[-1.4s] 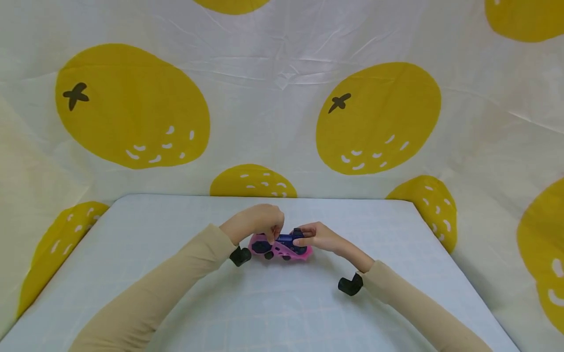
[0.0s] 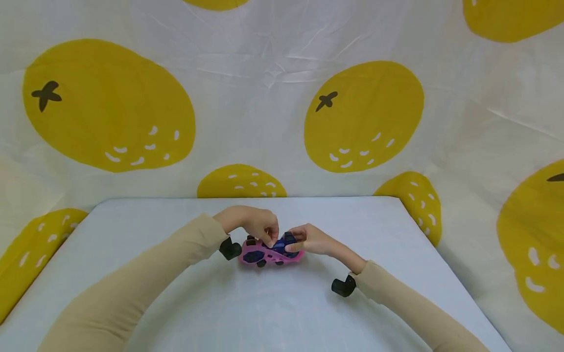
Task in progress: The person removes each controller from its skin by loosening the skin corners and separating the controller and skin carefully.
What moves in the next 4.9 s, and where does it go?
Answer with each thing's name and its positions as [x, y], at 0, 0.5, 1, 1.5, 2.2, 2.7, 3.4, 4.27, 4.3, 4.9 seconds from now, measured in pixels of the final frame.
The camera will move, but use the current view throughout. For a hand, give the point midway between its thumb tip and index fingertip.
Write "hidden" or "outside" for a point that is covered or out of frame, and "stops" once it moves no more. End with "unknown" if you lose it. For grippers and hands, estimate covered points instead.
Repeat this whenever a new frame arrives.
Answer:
left hand: [268, 250] [261, 254] [261, 249] [262, 247] [262, 254] [263, 253] [262, 251] [261, 250] [261, 250] [254, 252]

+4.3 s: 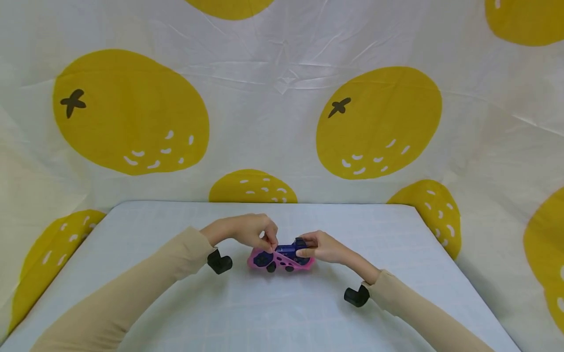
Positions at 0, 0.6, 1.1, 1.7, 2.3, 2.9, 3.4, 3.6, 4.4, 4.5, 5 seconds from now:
pink silicone controller skin: [281, 261] [280, 262] [277, 261] [278, 262] [278, 264] [278, 265] [277, 266] [278, 266] [285, 271] stops
left hand: [271, 255] [264, 257] [261, 254] [261, 253] [260, 253] [248, 263] [248, 264] [248, 264] [253, 275] stops

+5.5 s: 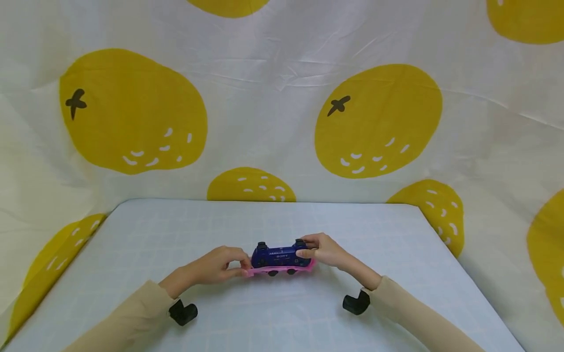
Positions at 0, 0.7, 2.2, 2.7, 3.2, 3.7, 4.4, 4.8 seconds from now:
dark blue game controller: [281, 257] [280, 255] [282, 247] [282, 245] [281, 240] stops
pink silicone controller skin: [281, 269] [280, 267] [281, 259] [281, 257] [280, 253] stops
left hand: [247, 278] [246, 271] [261, 244] [261, 243] stops
right hand: [296, 249] [295, 247] [297, 239] [301, 237] [306, 248] [302, 254] [298, 252] [293, 248]

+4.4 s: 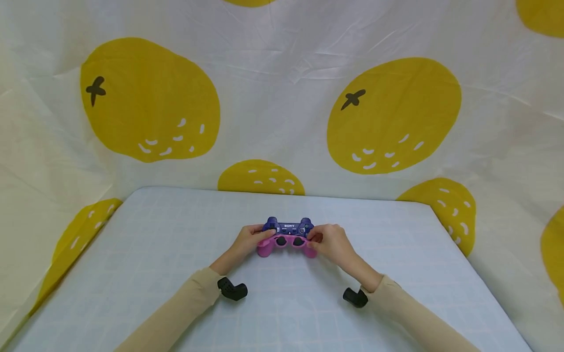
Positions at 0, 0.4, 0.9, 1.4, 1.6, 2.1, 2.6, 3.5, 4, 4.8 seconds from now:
pink silicone controller skin: [288, 242] [289, 242] [288, 242] [288, 241] [289, 242] [287, 241] [287, 245] [277, 243] [285, 244] [280, 251]
right hand: [307, 245] [302, 241] [300, 241] [301, 239] [300, 237] [299, 242] [298, 252] [283, 244] [284, 244] [283, 256]

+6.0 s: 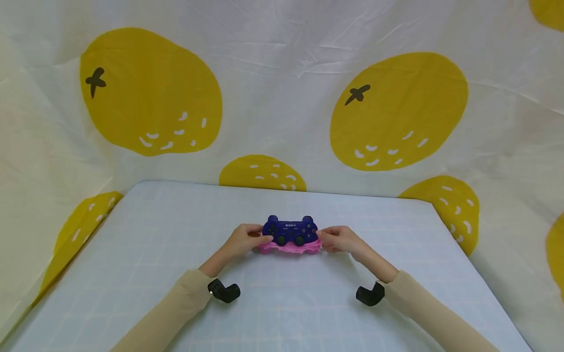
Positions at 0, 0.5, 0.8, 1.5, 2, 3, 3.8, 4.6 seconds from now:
left hand: [269, 235] [263, 237] [262, 239] [260, 238] [257, 241] [256, 240] [258, 242] [258, 237]
right hand: [318, 235] [319, 243] [319, 244] [319, 246] [318, 248] [318, 246] [319, 247] [317, 240]

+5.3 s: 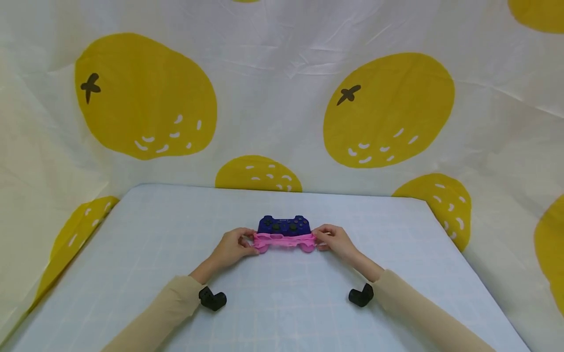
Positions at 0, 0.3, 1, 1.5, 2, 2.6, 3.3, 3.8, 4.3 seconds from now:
right hand: [312, 235] [312, 245] [311, 248] [311, 251] [311, 246] [309, 251] [310, 253] [305, 255] [302, 255]

